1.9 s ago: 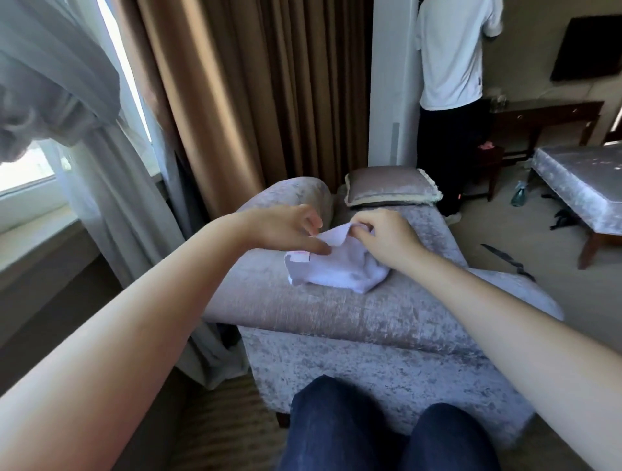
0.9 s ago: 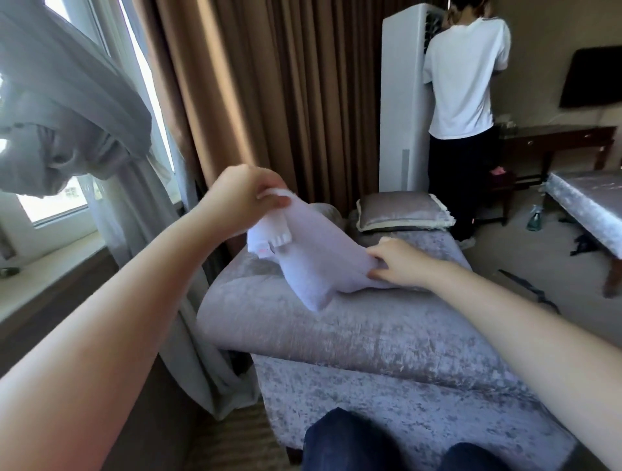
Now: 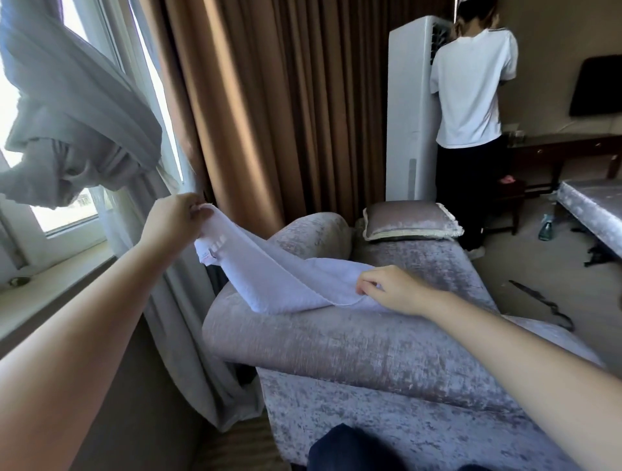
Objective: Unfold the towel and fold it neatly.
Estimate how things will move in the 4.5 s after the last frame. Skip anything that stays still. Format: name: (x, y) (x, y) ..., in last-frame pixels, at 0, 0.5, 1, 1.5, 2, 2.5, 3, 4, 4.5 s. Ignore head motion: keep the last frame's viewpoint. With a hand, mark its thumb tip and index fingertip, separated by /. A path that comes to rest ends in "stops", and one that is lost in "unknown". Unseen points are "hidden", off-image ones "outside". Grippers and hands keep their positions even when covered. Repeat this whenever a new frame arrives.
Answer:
white towel with red flower logo: (287, 277) (293, 271) (377, 236) (433, 214) (416, 226) (360, 330) (373, 341) (378, 343) (376, 352)
left hand: (201, 206)/(202, 215) (193, 208)/(200, 213) (207, 180)/(215, 190) (279, 134)/(283, 137) (243, 166)/(245, 170) (207, 336)/(216, 331) (271, 379)/(273, 347) (294, 374)/(307, 352) (297, 390)/(303, 372)
right hand: (363, 285)/(358, 297) (406, 301)/(395, 298) (519, 178)/(512, 182) (586, 126)/(577, 134) (570, 200)/(564, 198) (535, 398)/(537, 407) (532, 455)/(519, 432) outside/(611, 412) outside

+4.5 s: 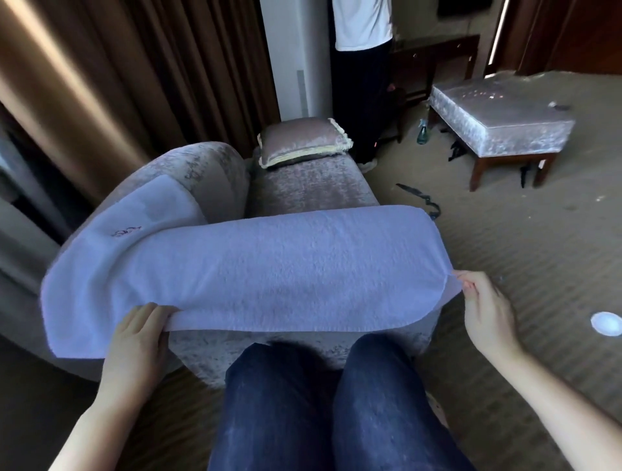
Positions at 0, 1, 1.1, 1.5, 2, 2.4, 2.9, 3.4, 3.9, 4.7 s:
white towel with red flower logo: (248, 272) (265, 227) (263, 228) (271, 238) (259, 230) (257, 232) (230, 224) (217, 238) (188, 237) (214, 245)
left hand: (163, 334)/(171, 314) (205, 186)/(203, 185) (211, 194)/(210, 193) (295, 207)/(294, 209) (191, 217)/(202, 207) (70, 285)/(78, 263) (50, 233)/(57, 246) (43, 231)/(44, 249) (25, 250)/(26, 256) (46, 231)/(54, 238)
right hand: (466, 283)/(457, 274) (452, 210)/(451, 217) (448, 215)/(449, 223) (442, 218)/(444, 219) (304, 219)/(300, 219) (193, 263)/(171, 259) (138, 175)/(158, 195) (161, 187)/(165, 181) (109, 177)/(106, 174) (154, 228)/(172, 229)

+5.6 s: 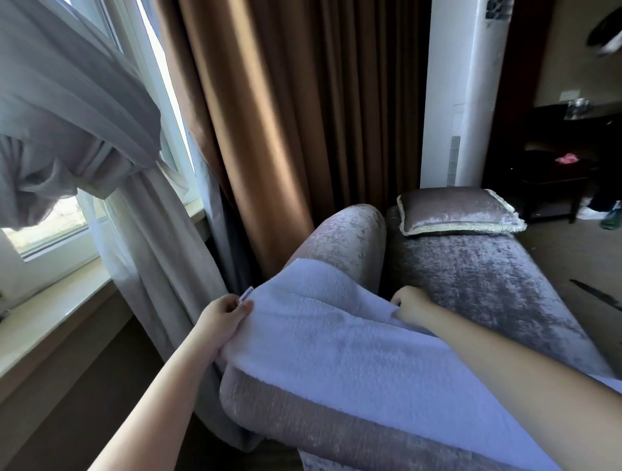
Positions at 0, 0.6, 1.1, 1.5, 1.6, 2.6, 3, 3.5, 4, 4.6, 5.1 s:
white towel with red flower logo: (403, 364) (425, 373) (446, 382) (450, 393) (450, 393) (452, 392) (481, 360) (507, 392) (463, 387) (491, 405) (491, 405)
left hand: (251, 300)/(243, 318) (233, 334)/(228, 352) (213, 346)/(218, 361) (351, 302)/(354, 291) (417, 292)/(422, 282) (471, 309)/(465, 309) (503, 268)/(508, 267) (554, 332)/(531, 330) (528, 450)/(524, 456) outside/(601, 391) outside/(620, 388)
right hand: (395, 312)/(398, 316) (353, 335)/(359, 337) (337, 404)/(353, 399) (512, 342)/(506, 346) (594, 331)/(582, 338) (598, 308)/(583, 301) (596, 324)/(557, 302) outside outside outside outside

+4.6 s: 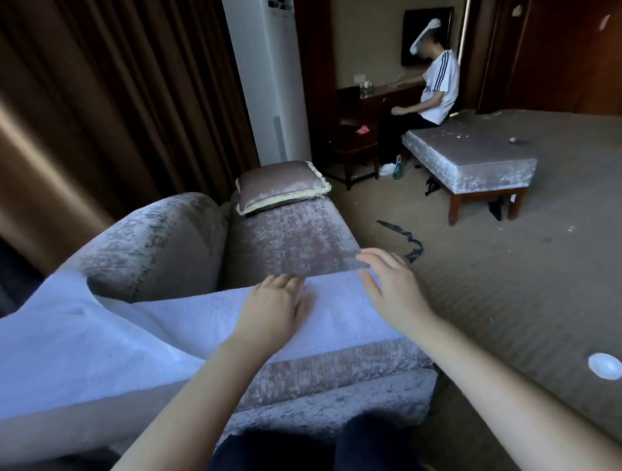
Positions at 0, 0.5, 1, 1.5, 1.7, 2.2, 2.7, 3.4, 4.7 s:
white towel with red flower logo: (194, 335) (194, 335) (192, 339) (164, 336) (174, 340) (181, 338) (188, 340) (197, 340) (231, 339)
left hand: (305, 294)/(295, 293) (316, 295)/(312, 286) (19, 368)/(32, 356) outside outside outside outside outside (2, 311)/outside
right hand: (362, 268)/(358, 260) (362, 282)/(365, 278) (114, 313)/(129, 303) (75, 302)/(63, 295) (65, 383)/(79, 371) (64, 386)/(96, 376) (65, 392)/(94, 391) (59, 403)/(89, 408) (158, 337)/(137, 332)

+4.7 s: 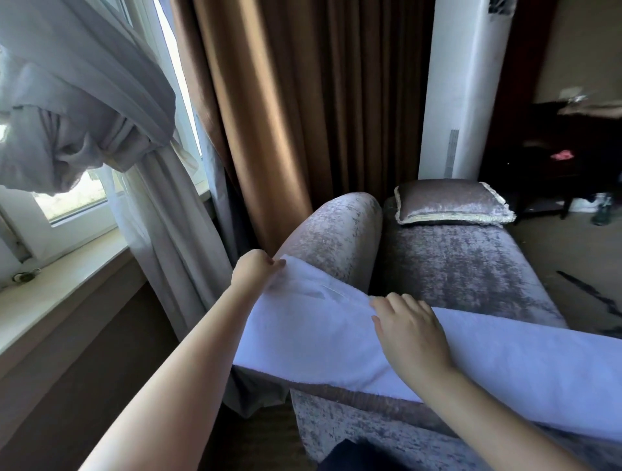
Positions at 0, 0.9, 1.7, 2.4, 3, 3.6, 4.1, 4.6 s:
white towel with red flower logo: (428, 354) (412, 354) (411, 351) (398, 351) (398, 351) (417, 354) (439, 358) (471, 366)
left hand: (278, 260)/(269, 276) (237, 304)/(236, 314) (233, 279)/(230, 302) (459, 308)/(451, 305) (530, 334)/(512, 341) (534, 333)/(514, 338) (557, 345)/(534, 344) (583, 314)/(588, 320)
right hand: (390, 329)/(382, 318) (390, 301)/(388, 293) (328, 318)/(341, 309) (500, 332)/(494, 334) outside outside outside outside

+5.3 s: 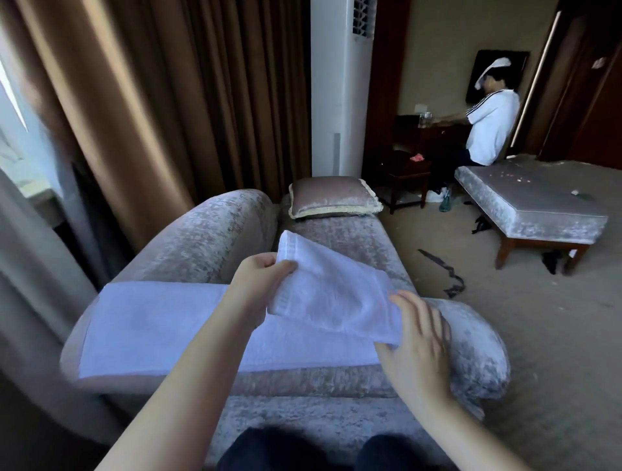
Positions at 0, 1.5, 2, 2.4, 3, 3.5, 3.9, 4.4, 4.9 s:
white towel with red flower logo: (272, 320) (265, 326) (265, 326) (265, 326) (260, 340) (325, 324) (342, 317) (339, 319) (330, 323)
left hand: (292, 266)/(294, 277) (327, 315)/(312, 297) (308, 314)/(295, 296) (129, 337)/(109, 321) (109, 320)/(82, 327) (316, 228)/(298, 236) (313, 281)/(307, 286) (336, 319)/(316, 296) (391, 350)/(386, 345)
right hand: (377, 342)/(386, 301) (360, 294)/(364, 273) (341, 299)/(346, 268) (273, 313)/(283, 299) (266, 309)/(270, 278) (321, 232)/(289, 194) (415, 285)/(391, 283) (375, 267)/(377, 262) (393, 285)/(382, 276)

